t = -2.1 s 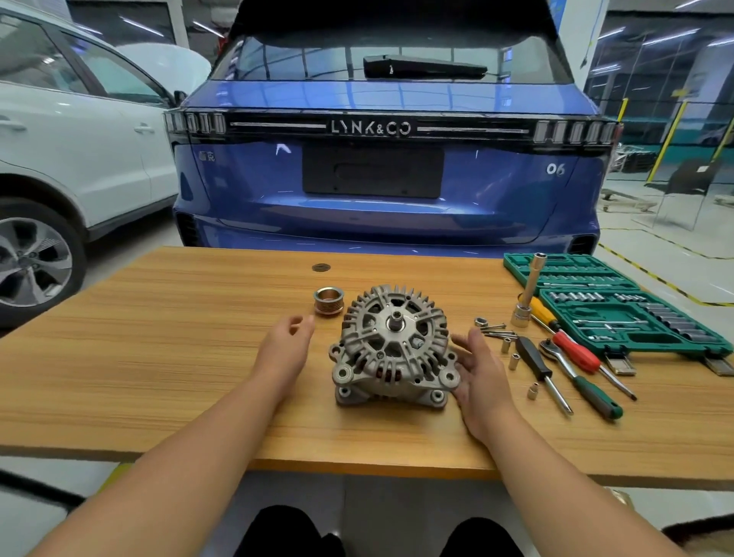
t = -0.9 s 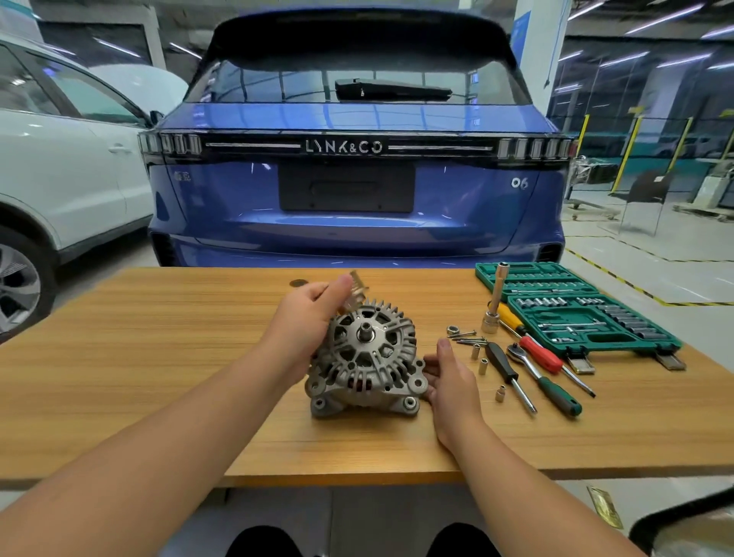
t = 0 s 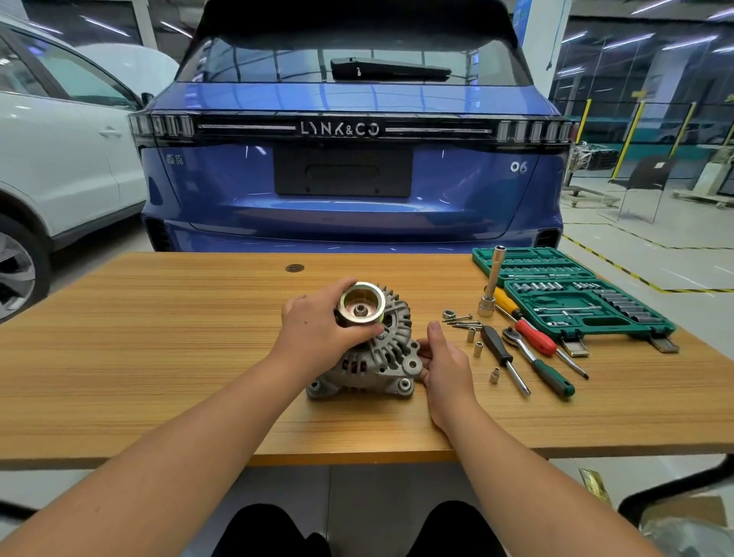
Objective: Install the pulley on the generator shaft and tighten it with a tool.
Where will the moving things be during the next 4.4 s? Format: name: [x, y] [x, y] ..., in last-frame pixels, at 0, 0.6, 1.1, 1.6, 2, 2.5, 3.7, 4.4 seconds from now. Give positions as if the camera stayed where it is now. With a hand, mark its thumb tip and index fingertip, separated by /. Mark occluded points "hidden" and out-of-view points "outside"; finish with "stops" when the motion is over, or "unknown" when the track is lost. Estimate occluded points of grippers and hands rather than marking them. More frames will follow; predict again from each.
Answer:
steel hex nut: [448, 315] [448, 315] [436, 303] [423, 291] [412, 280] [359, 303] hidden hidden
left hand: [384, 324]/[360, 277] [383, 326]/[360, 286] [385, 326]/[362, 287] [384, 324]/[359, 284] [386, 324]/[360, 284] [382, 322]/[362, 292] stops
right hand: [429, 322]/[412, 342] [423, 324]/[406, 343] [412, 304]/[408, 307] [439, 314]/[439, 311] [406, 281]/[405, 271] [366, 298]/[354, 299] [363, 292]/[370, 295] [363, 299]/[374, 306]

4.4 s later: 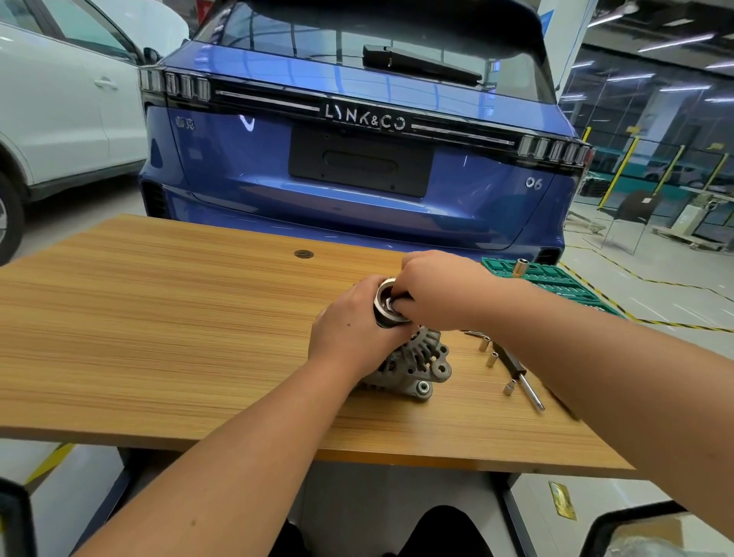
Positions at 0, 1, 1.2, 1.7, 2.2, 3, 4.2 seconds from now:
socket with extension bar: [520, 270] [520, 270] [520, 270] [520, 270] [520, 270] [524, 279] [482, 291]
right hand: [396, 297]/[405, 305] [395, 296]/[413, 295] [401, 294]/[411, 295] [391, 293]/[410, 295] [480, 264]/[483, 278] [515, 267]/[512, 263] [403, 235]/[441, 246]

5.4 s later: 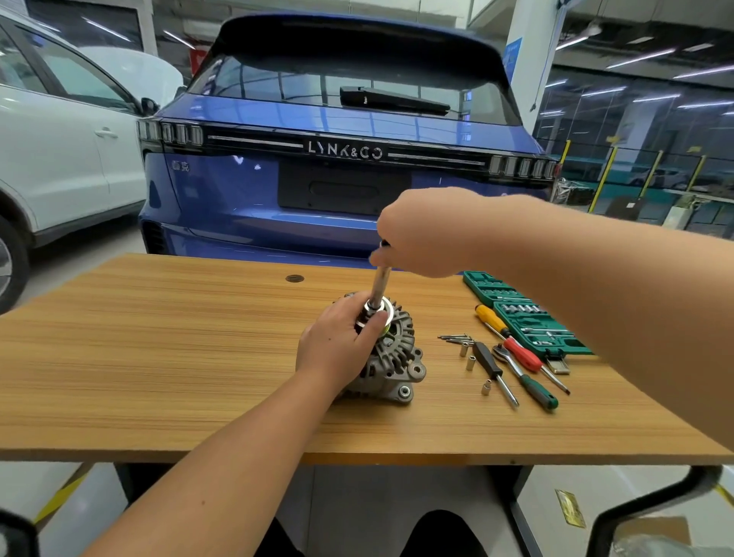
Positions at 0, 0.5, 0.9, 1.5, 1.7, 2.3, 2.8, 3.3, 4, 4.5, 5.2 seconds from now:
socket with extension bar: [378, 285] [378, 283] [376, 281] [387, 270] [385, 268] [386, 271] [381, 271] [380, 266] stops
left hand: [380, 306]/[376, 294] [378, 307]/[376, 297] [380, 306]/[378, 300] [397, 321]/[383, 296] [399, 344]/[387, 305] [393, 335]/[390, 323] [393, 341]/[385, 318] [392, 331]/[385, 325] [393, 339]/[382, 320] [391, 325]/[379, 317] [392, 326]/[379, 318]
right hand: [367, 249]/[410, 254] [368, 252]/[401, 254] [376, 263]/[382, 262] [367, 242]/[343, 254] [358, 261]/[333, 284] [364, 243]/[380, 277] [370, 256]/[351, 280] [373, 245]/[377, 280] [366, 253]/[385, 278] [376, 253]/[372, 289] [376, 240]/[375, 284]

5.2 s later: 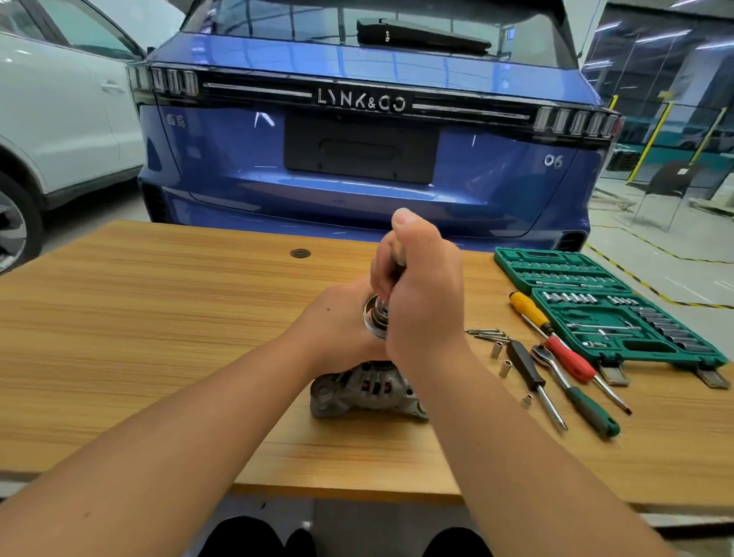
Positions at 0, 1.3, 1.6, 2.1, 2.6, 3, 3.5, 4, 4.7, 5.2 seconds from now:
gray metal generator: [372, 369] [372, 369] [372, 369] [372, 369] [372, 369] [372, 369] [372, 369] [372, 369] [372, 369] [383, 356]
round metal pulley: [377, 318] [387, 321] [399, 322] [387, 321] [377, 315] [377, 317] [386, 314] stops
socket with extension bar: [390, 285] [395, 285] [402, 276] [394, 279] [386, 282] [384, 284] [498, 224] [526, 283] [534, 302] [541, 305]
left hand: [410, 337]/[394, 323] [416, 348]/[403, 323] [410, 346]/[400, 323] [412, 345]/[405, 321] [406, 332]/[394, 322] [404, 337]/[393, 329] [410, 351]/[402, 289] [412, 351]/[401, 293] [408, 351]/[401, 294] [359, 268]/[346, 281]
right hand: [392, 221]/[389, 285] [388, 226]/[387, 284] [357, 244]/[348, 300] [387, 227]/[400, 270] [389, 217]/[383, 275] [387, 215]/[383, 276] [525, 142]/[516, 186] [531, 234]/[529, 255] [551, 238]/[542, 256] [389, 270]/[400, 309]

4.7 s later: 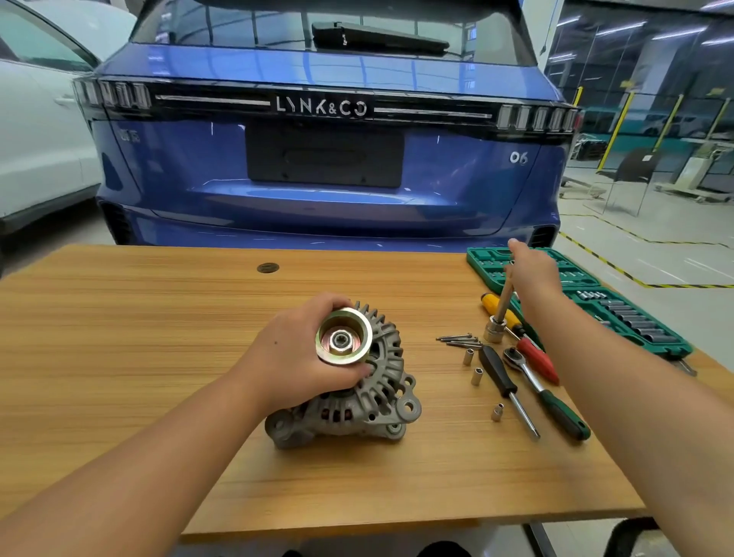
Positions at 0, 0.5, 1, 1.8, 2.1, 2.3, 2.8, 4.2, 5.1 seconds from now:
gray metal generator: [343, 385] [343, 376] [343, 374] [342, 408] [342, 388] [342, 384] [339, 388] [353, 368] [331, 385]
round metal pulley: [343, 336] [342, 334] [346, 331] [343, 433] [342, 437] [343, 455] [344, 451] [424, 362] hidden
steel hex nut: [341, 341] [341, 341] [341, 339] [338, 454] [335, 452] [338, 468] [339, 467] hidden hidden
left hand: [368, 373]/[356, 313] [309, 290]/[301, 301] [326, 309]/[318, 355] [303, 382]/[290, 341] [307, 380]/[291, 326] [318, 399]/[294, 331] [310, 337]/[294, 299] [385, 433]/[331, 369] [301, 368]/[297, 321]
right hand: [514, 239]/[508, 257] [342, 289]/[363, 325] [353, 306]/[355, 343] [371, 371]/[387, 345] [365, 368]/[390, 339] [365, 385]/[394, 340] [375, 330]/[412, 308] [289, 335]/[354, 310] [330, 376]/[354, 307]

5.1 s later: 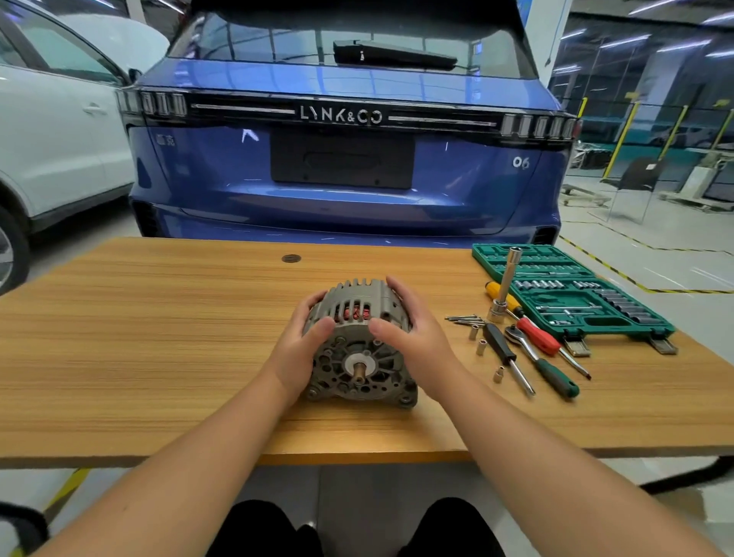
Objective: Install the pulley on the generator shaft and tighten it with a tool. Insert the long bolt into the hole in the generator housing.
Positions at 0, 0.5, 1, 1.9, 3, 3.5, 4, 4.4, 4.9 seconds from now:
gray metal generator: [361, 342] [360, 357] [359, 361] [359, 344] [355, 326] stops
bunch of long bolts: [464, 320] [464, 320] [464, 320] [464, 320] [464, 320] [464, 320] [448, 313] [441, 323] [431, 337]
left hand: [343, 319]/[332, 292] [340, 344]/[325, 304] [343, 350]/[320, 309] [316, 307]/[334, 315] [321, 272]/[311, 292] [347, 267]/[339, 263] [336, 270]/[334, 259] [335, 269]/[332, 259] [342, 267]/[337, 257]
right hand: [365, 327]/[380, 279] [375, 339]/[385, 296] [375, 340]/[382, 307] [389, 321]/[378, 319] [388, 280]/[383, 325] [479, 306]/[475, 309] [461, 318]/[457, 316] [424, 331]/[425, 336] [447, 347]/[441, 342]

